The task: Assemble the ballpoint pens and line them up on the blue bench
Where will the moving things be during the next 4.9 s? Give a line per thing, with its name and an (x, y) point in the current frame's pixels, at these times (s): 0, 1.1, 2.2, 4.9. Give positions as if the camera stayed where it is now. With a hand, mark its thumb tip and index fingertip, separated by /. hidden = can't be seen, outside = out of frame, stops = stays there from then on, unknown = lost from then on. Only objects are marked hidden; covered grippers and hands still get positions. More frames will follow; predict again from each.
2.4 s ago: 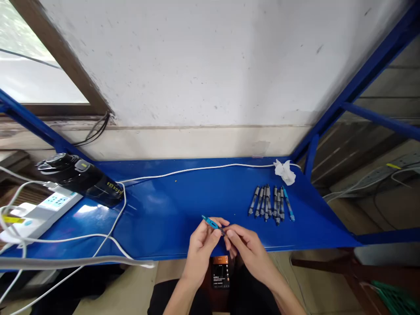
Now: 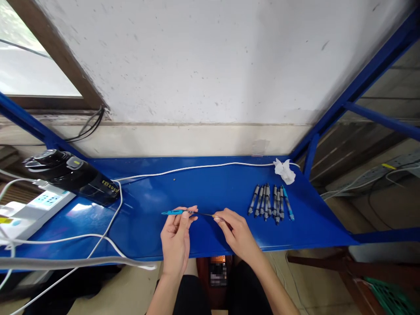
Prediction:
light blue ballpoint pen: (180, 213) (203, 220) (202, 219) (316, 260)
left hand: (188, 212)/(187, 209) (208, 221)/(210, 218) (207, 221)/(209, 218) unknown
right hand: (219, 218)/(211, 221) (215, 223)/(209, 209) (214, 226)/(212, 227) (415, 292)/(349, 296)

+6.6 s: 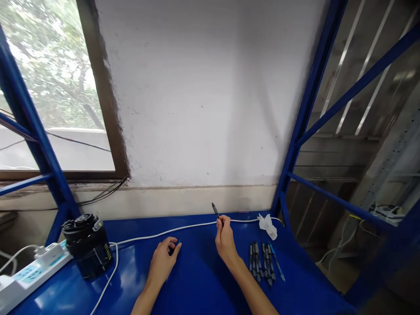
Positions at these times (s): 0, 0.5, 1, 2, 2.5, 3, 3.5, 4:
light blue ballpoint pen: (171, 249) hidden hidden (172, 263) stops
black and grey ballpoint pen: (218, 215) (208, 221) (200, 228) (200, 230) (199, 230) (188, 226) stops
left hand: (181, 242)/(178, 242) (191, 228)/(193, 219) (197, 224)/(199, 222) (200, 227)/(200, 226) (199, 226)/(197, 232) (189, 223)/(188, 224) stops
right hand: (220, 221)/(217, 221) (210, 229)/(205, 232) (204, 234)/(199, 240) (205, 235)/(204, 232) (206, 235)/(202, 235) (211, 230)/(207, 230) stops

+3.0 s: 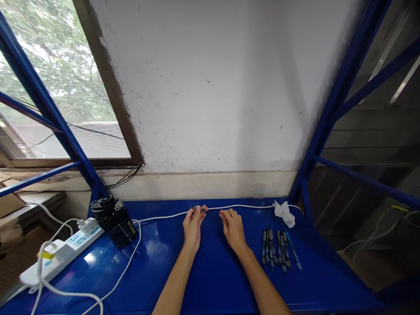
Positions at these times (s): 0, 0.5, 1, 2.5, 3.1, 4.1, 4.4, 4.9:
black and grey ballpoint pen: (199, 210) (196, 209) (197, 209) (202, 210) (212, 213) stops
left hand: (200, 207)/(200, 209) (197, 206)/(197, 206) (197, 206)/(198, 207) (200, 208)/(201, 207) (212, 212)/(213, 209) (210, 212)/(213, 209) (210, 212)/(213, 209) (214, 214)/(213, 209)
right hand: (222, 215)/(218, 214) (223, 215)/(219, 214) (223, 215)/(219, 214) (222, 216)/(221, 216) (220, 218)/(215, 217) (219, 218)/(215, 221) (218, 218)/(217, 223) (217, 218)/(215, 225)

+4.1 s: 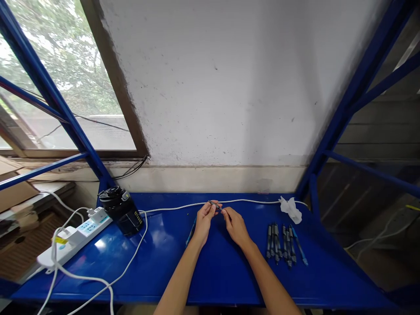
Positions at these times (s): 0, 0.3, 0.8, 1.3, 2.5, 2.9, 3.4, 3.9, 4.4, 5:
black and grey ballpoint pen: (219, 208) (217, 208) (217, 207) (219, 208) (216, 207) (218, 209) (239, 206) (251, 216) (245, 208) (215, 221)
left hand: (216, 205)/(218, 202) (215, 205)/(218, 202) (219, 207)/(218, 202) (217, 206)/(215, 201) (214, 204)/(213, 200) (215, 204)/(214, 201) (191, 199)/(209, 197) (183, 201)/(199, 198) (217, 204)/(218, 201) (213, 203)/(212, 204)
right hand: (224, 211)/(220, 214) (223, 212)/(222, 216) (222, 211)/(220, 218) (220, 212)/(221, 214) (221, 209)/(220, 211) (223, 209)/(220, 217) (253, 196)/(246, 204) (263, 203)/(258, 214) (260, 203)/(258, 213) (214, 221)/(214, 219)

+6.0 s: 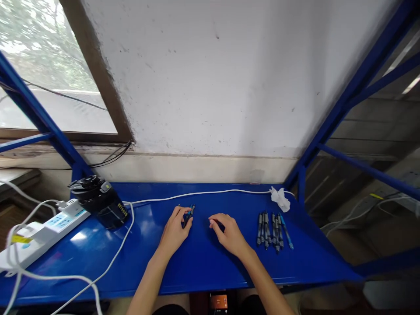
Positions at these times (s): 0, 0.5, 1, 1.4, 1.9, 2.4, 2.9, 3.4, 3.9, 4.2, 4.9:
black and grey ballpoint pen: (260, 228) (260, 228) (261, 218) (251, 224) (212, 199) (211, 200) (210, 201) (212, 202) (212, 204) (212, 203) (205, 200)
left hand: (190, 217)/(192, 210) (194, 217)/(194, 211) (193, 216)/(194, 211) (200, 218)/(201, 214) (208, 193)/(209, 187) (209, 198)/(210, 194) (207, 197)/(206, 199) (210, 199)/(208, 203) (213, 200)/(207, 206) (213, 199)/(207, 206) (202, 194)/(202, 197)
right hand: (211, 222)/(206, 222) (253, 232)/(262, 237) (267, 236)/(266, 236) (260, 235)/(254, 233) (216, 205)/(211, 201) (217, 206)/(213, 206) (218, 205)/(213, 203) (218, 206)/(215, 206) (216, 207)/(215, 204) (217, 206)/(215, 206) (220, 204)/(216, 203)

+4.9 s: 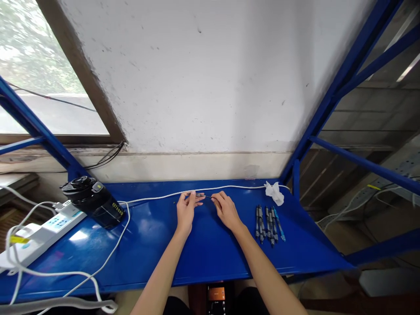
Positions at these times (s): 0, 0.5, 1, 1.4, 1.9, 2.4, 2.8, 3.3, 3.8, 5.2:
black and grey ballpoint pen: (198, 197) (196, 196) (203, 198) (195, 196) (207, 200) stops
left hand: (195, 191)/(195, 194) (192, 191)/(193, 193) (200, 193)/(200, 194) (190, 191)/(190, 193) (207, 197)/(206, 197) (207, 199)/(208, 196) (206, 198)/(208, 195) stops

